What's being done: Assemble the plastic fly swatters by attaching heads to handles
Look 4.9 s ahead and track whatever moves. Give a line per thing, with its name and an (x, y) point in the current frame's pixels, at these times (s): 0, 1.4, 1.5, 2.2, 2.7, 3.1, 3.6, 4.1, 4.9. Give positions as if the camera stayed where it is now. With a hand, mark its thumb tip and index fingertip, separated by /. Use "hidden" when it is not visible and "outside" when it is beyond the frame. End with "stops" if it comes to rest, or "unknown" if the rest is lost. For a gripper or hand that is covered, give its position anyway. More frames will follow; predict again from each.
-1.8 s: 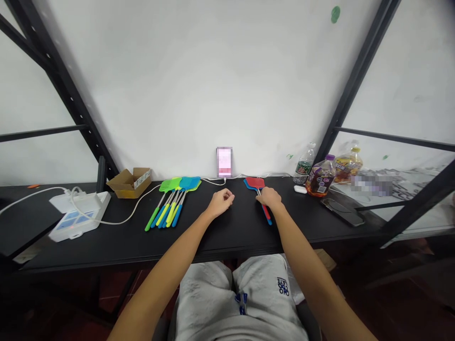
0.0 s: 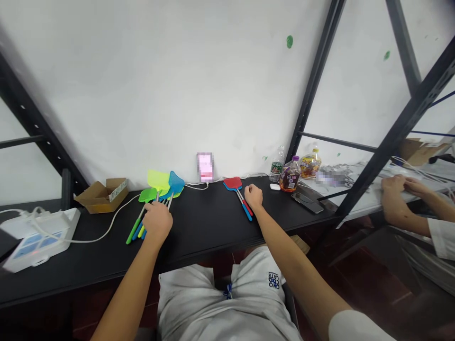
yellow swatter head: (159, 180) (227, 192) (227, 193) (230, 192) (231, 191) (232, 191) (224, 207) stops
yellow-grip swatter handle with metal shaft: (156, 216) (193, 210) (193, 210) (194, 212) (194, 213) (191, 213) (189, 213) (193, 210) (206, 202)
left hand: (163, 210)/(154, 206) (214, 203)/(211, 203) (215, 202)/(212, 202) (218, 203)/(214, 203) (221, 202)/(212, 206) (218, 201)/(209, 207) (216, 202)/(207, 208) (214, 202)/(210, 206) (212, 201)/(210, 203)
right hand: (248, 187)/(247, 191) (235, 182)/(235, 183) (235, 181)/(235, 183) (237, 182)/(236, 184) (239, 180)/(238, 183) (240, 179)/(240, 182) (224, 199)/(226, 199) (221, 196)/(223, 197) (226, 188)/(230, 196)

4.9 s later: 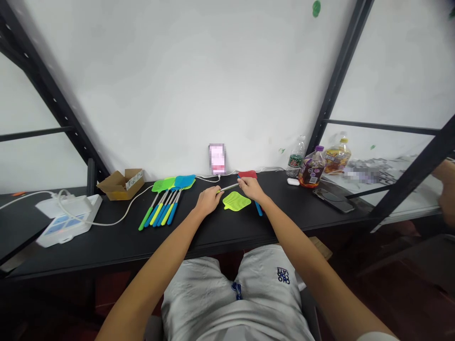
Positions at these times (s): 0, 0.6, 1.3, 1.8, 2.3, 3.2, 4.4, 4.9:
left hand: (223, 192)/(221, 195) (216, 192)/(215, 194) (212, 192)/(213, 192) (213, 192)/(215, 192) (216, 193)/(218, 192) (219, 193)/(221, 193) (212, 189)/(212, 190) (212, 189)/(212, 191)
right hand: (238, 180)/(242, 188) (245, 176)/(247, 185) (244, 177)/(247, 186) (243, 177)/(246, 187) (242, 177)/(245, 187) (236, 181)/(240, 190) (230, 211)/(237, 195) (229, 191)/(241, 183)

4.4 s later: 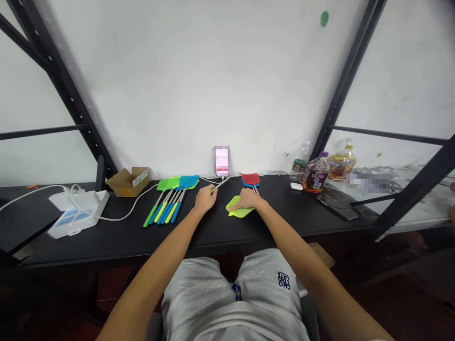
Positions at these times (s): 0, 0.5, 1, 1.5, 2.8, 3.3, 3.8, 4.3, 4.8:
yellow swatter head: (240, 207) (240, 195) (254, 184) (254, 184) (252, 184) (251, 185) (257, 170) stops
yellow-grip swatter handle with metal shaft: (213, 190) (215, 190) (215, 192) (216, 192) (215, 192) (216, 191) (223, 191) (227, 193) (227, 193)
left hand: (217, 190)/(216, 191) (216, 190)/(216, 192) (218, 192)/(219, 192) (219, 192)/(221, 192) (219, 193)/(222, 193) (219, 192)/(221, 193) (226, 191)/(226, 195) (230, 194)/(231, 197) (231, 194)/(231, 196)
right hand: (233, 212)/(240, 197) (233, 193)/(244, 185) (253, 175)/(263, 177) (253, 175)/(262, 177) (250, 176)/(258, 178) (250, 176)/(258, 178) unknown

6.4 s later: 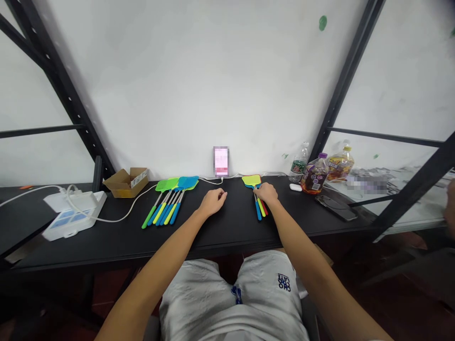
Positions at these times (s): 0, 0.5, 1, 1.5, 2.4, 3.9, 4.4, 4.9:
blue swatter head: (188, 182) (188, 182) (186, 172) (234, 179) (235, 183) (239, 187) (240, 188) (240, 191)
blue swatter handle grip: (175, 214) (180, 214) (184, 213) (189, 213) stops
metal swatter rod: hidden (181, 198) (178, 191) (211, 195) (212, 197) (215, 200) stops
left hand: (226, 193)/(225, 198) (187, 192)/(183, 189) (182, 191)/(179, 188) (220, 191)/(218, 193) (223, 192)/(219, 198) (228, 195)/(222, 202) stops
right hand: (255, 191)/(259, 191) (256, 188)/(259, 190) (256, 188)/(258, 190) (257, 178)/(256, 186) (246, 180)/(249, 189) (246, 177)/(245, 187) (248, 177)/(246, 187) (249, 187)/(247, 186)

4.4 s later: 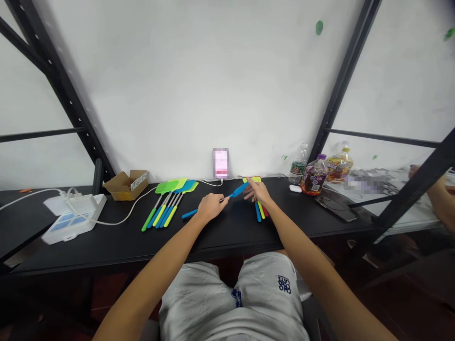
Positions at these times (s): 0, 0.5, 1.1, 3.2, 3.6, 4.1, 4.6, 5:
blue swatter head: (240, 189) (240, 193) (236, 204) stops
blue swatter handle grip: (190, 214) (189, 214) (195, 211) (215, 193) (216, 194) (217, 194) stops
metal swatter rod: (215, 203) (215, 201) (221, 200) hidden (241, 184) (239, 186) stops
left hand: (228, 198)/(222, 204) (228, 195)/(220, 205) (229, 198)/(225, 204) (217, 195)/(215, 197) (217, 196)/(216, 197) (217, 196)/(217, 197) (218, 197)/(217, 196) (221, 197)/(222, 195)
right hand: (247, 178)/(246, 189) (249, 189)/(246, 188) (232, 193)/(235, 198) unknown

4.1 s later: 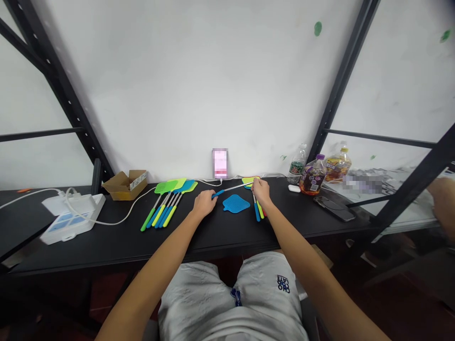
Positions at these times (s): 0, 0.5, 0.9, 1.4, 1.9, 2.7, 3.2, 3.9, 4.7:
blue swatter head: (236, 204) (236, 204) (236, 204) (236, 204) (236, 204) (235, 205) (240, 187) (248, 183) (247, 186)
blue swatter handle grip: (216, 194) (216, 195) (219, 196) (218, 196) (218, 196) (211, 196) (210, 197) (209, 197) (204, 199)
metal swatter rod: (239, 187) (239, 187) (241, 189) (240, 188) (234, 190) (225, 185) (224, 186) (226, 189) (225, 193)
right hand: (256, 178)/(252, 188) (258, 176)/(255, 187) (261, 176)/(257, 185) (257, 177)/(255, 187) (241, 184)/(243, 192) (231, 211)/(239, 197) (244, 185)/(245, 185) (253, 179)/(253, 182) (248, 179)/(252, 183)

